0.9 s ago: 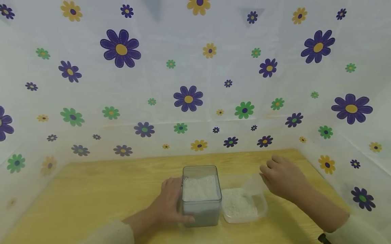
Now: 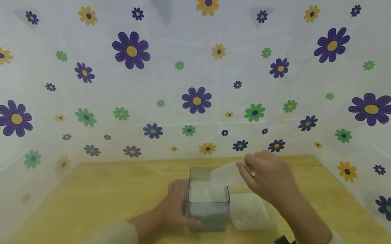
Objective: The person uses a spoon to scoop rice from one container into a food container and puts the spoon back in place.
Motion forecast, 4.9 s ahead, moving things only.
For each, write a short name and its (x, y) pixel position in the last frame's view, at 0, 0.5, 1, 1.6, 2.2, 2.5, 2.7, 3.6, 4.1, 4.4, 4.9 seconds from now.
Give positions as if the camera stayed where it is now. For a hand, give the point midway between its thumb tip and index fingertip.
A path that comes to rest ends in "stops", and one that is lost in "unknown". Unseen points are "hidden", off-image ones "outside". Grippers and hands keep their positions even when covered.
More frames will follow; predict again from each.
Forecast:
translucent plastic scoop: (227, 175) (208, 183) (203, 190) (211, 186) (210, 185) (215, 179) (220, 177) (246, 170) (258, 180) (259, 184) (257, 188)
left hand: (194, 194) (194, 193) (195, 195) (195, 194) (195, 194) (196, 194) (196, 193) (195, 193) (182, 200) (179, 205) (179, 207)
right hand: (235, 167) (214, 169) (208, 179) (215, 174) (218, 176) (225, 170) (230, 169) (253, 164) (263, 174) (264, 177) (262, 179)

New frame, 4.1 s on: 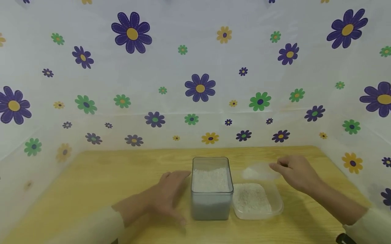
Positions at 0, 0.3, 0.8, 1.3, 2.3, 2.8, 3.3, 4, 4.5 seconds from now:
translucent plastic scoop: (261, 171) (262, 176) (260, 179) (259, 181) (254, 178) (259, 175) (235, 157) (209, 181) (211, 179)
left hand: (184, 190) (181, 194) (181, 196) (178, 179) (192, 180) (194, 182) (196, 183) stops
right hand: (267, 165) (268, 169) (266, 170) (262, 172) (256, 168) (259, 161) (241, 150) (214, 169) (218, 170)

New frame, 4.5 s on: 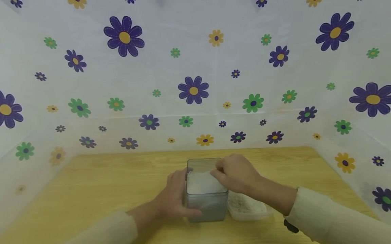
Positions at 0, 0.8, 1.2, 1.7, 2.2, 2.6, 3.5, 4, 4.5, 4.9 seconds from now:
translucent plastic scoop: (205, 180) (211, 175) (220, 170) (253, 165) (265, 179) (265, 179) (230, 154) (214, 166) (204, 176) (208, 176)
right hand: (211, 171) (218, 167) (230, 162) (260, 159) (270, 168) (266, 168) (236, 145) (215, 150) (201, 158) (203, 157)

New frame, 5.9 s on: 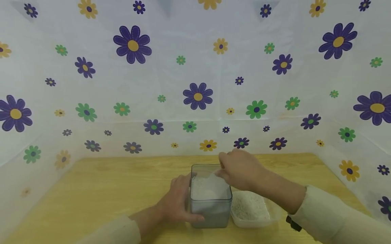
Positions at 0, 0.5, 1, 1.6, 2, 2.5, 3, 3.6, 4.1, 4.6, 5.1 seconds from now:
translucent plastic scoop: (213, 182) (214, 179) (245, 169) (258, 175) (239, 162) (208, 179) (206, 180) (206, 181) (205, 180) (207, 178) (210, 181)
right hand: (212, 169) (219, 164) (246, 159) (252, 160) (242, 149) (209, 160) (205, 164) (202, 171) (203, 172) (207, 176) (211, 171)

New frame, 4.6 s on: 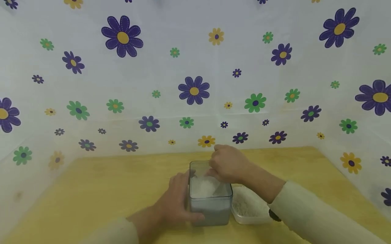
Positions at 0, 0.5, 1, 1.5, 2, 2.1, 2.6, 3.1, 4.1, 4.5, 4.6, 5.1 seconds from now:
translucent plastic scoop: (205, 176) (208, 179) (209, 178) (213, 172) (230, 162) (234, 162) (260, 165) (275, 176) (278, 188) (268, 193) (264, 195) (258, 199)
right hand: (205, 173) (209, 168) (214, 164) (221, 159) (236, 154) (240, 154) (263, 158) (278, 166) (278, 174) (267, 178) (264, 179) (256, 184)

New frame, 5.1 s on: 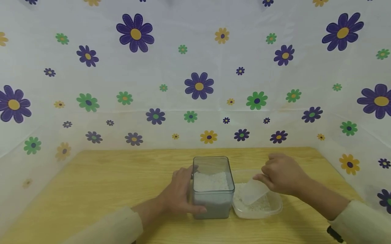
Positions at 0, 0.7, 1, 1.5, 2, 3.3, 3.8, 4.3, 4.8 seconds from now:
translucent plastic scoop: (254, 190) (236, 152) (216, 166) (205, 175) (204, 176) (229, 155) (256, 159) (269, 171) (269, 175)
right hand: (253, 176) (244, 146) (225, 154) (210, 166) (208, 169) (237, 148) (259, 155) (271, 163) (263, 161)

